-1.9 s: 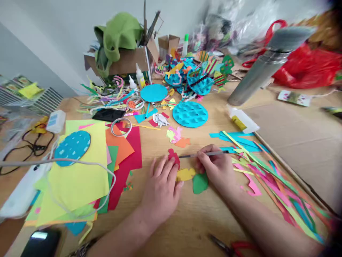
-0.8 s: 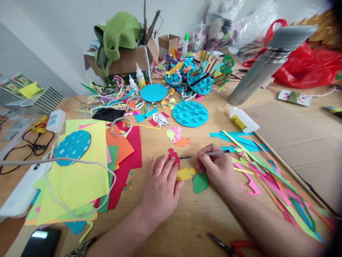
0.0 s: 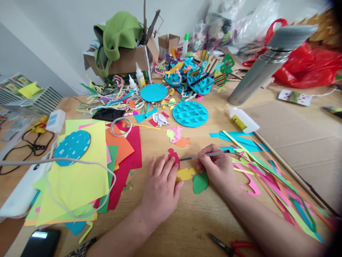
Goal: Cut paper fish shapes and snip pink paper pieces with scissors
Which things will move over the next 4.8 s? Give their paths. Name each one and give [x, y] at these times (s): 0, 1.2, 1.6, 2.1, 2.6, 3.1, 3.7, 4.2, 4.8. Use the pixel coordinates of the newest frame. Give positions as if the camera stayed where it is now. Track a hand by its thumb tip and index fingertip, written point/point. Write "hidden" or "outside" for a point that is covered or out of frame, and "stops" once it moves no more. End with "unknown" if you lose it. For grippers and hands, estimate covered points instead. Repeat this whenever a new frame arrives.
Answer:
gray pen: [206, 155] [206, 156] [207, 154] [196, 159] [196, 159] [203, 161] [195, 163] stops
left hand: [181, 180]/[180, 166] [181, 181]/[180, 166] [182, 181]/[182, 167] [177, 177]/[177, 168] stops
right hand: [197, 154]/[202, 157] [197, 155]/[202, 158] [200, 155]/[192, 148] [190, 160]/[184, 160] [191, 161]/[183, 157] [197, 161]/[192, 154] [189, 163]/[191, 165] stops

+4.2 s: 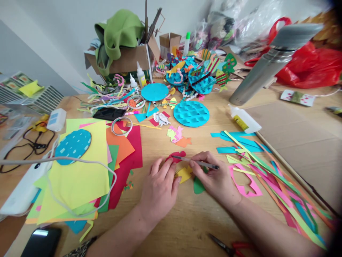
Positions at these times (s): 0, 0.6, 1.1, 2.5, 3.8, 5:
gray pen: [197, 162] [195, 162] [195, 163] [198, 161] [201, 161] [205, 158]
right hand: [191, 162]/[191, 164] [191, 161]/[191, 163] [190, 162]/[190, 163] [193, 161]/[193, 162] [194, 161]/[196, 162] [200, 157]/[200, 158]

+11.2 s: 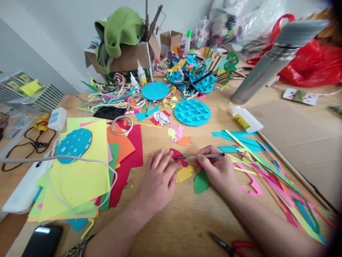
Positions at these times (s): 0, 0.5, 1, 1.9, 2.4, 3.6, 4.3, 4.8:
gray pen: [200, 156] [200, 156] [201, 157] [213, 151] [198, 154] [222, 150] [197, 151] [202, 149]
red paper fish: [178, 156] [178, 156] [178, 156] [176, 156] [177, 156] [185, 165] [187, 169] [187, 169]
orange paper fish: [184, 141] [184, 141] [184, 141] [184, 141] [184, 141] [184, 141] [181, 153] [180, 156]
left hand: [173, 174]/[183, 164] [173, 174]/[183, 165] [173, 174]/[183, 165] [170, 170]/[178, 155] [164, 168]/[172, 152] [175, 177]/[186, 163] [167, 169]/[179, 158] [165, 169]/[171, 150]
right hand: [196, 153]/[199, 158] [196, 153]/[199, 158] [196, 154]/[199, 159] [210, 152]/[203, 146] [192, 159]/[186, 160] [214, 151]/[207, 149] [192, 159]/[184, 158] [196, 157]/[187, 150]

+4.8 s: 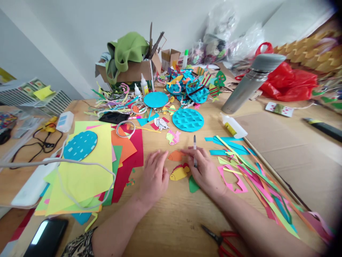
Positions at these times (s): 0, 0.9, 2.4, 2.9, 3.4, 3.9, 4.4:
gray pen: [195, 151] [195, 153] [206, 151] [188, 162] [189, 157] [189, 159] [208, 151]
red paper fish: [181, 166] [181, 166] [181, 166] [178, 169] [177, 157] [176, 159] [178, 154]
yellow paper fish: [180, 173] [180, 173] [180, 173] [177, 175] [175, 162] [174, 166] [172, 157]
left hand: [163, 168]/[169, 151] [163, 169]/[172, 154] [171, 183]/[185, 178] [161, 170]/[172, 161] [161, 170]/[171, 156] [161, 171]/[172, 158] [180, 190]/[193, 183]
right hand: [190, 158]/[182, 151] [190, 159]/[183, 157] [199, 154]/[193, 152] [186, 170]/[180, 173] [187, 165]/[179, 163] [188, 167]/[181, 169] [200, 157]/[192, 154]

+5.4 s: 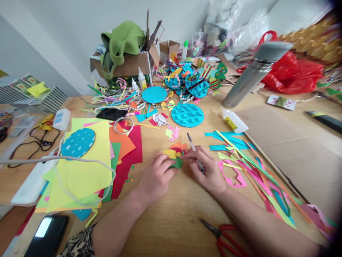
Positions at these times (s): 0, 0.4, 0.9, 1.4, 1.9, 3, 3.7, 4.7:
gray pen: [196, 152] [197, 151] [197, 151] [197, 152] [197, 152] [188, 157] [193, 154] [195, 157]
left hand: [171, 171]/[180, 171] [176, 177]/[183, 177] [172, 176]/[182, 178] [175, 180]/[181, 189] [171, 176]/[183, 180] [172, 178]/[180, 169] [173, 182]/[181, 167] [170, 181]/[177, 167]
right hand: [192, 160]/[182, 159] [193, 159]/[182, 157] [193, 159]/[182, 157] [194, 160]/[183, 158] [193, 160]/[183, 157] [186, 166]/[181, 169] [197, 161]/[185, 149] [183, 155]/[187, 160]

